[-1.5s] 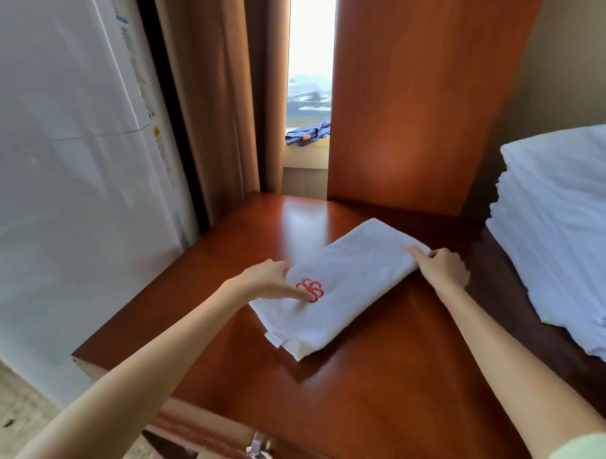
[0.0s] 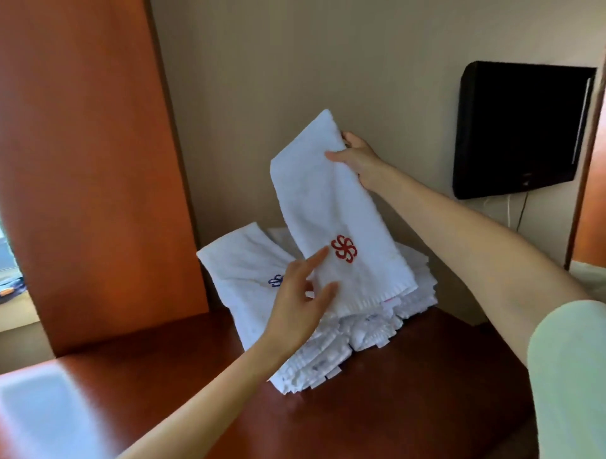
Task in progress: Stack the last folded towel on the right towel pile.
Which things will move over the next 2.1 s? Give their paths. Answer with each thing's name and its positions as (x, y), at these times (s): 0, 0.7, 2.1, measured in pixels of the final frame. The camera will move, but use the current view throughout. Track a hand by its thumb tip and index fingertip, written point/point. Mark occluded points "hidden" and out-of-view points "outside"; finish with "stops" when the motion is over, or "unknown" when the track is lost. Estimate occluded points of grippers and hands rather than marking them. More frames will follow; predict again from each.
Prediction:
folded white towel with red flower logo: (334, 220) (319, 247) (325, 252)
left hand: (335, 281)/(329, 245) (322, 263)/(321, 260) (308, 301)/(294, 275)
right hand: (324, 157)/(327, 141) (310, 230)/(315, 216) (322, 278)/(312, 266)

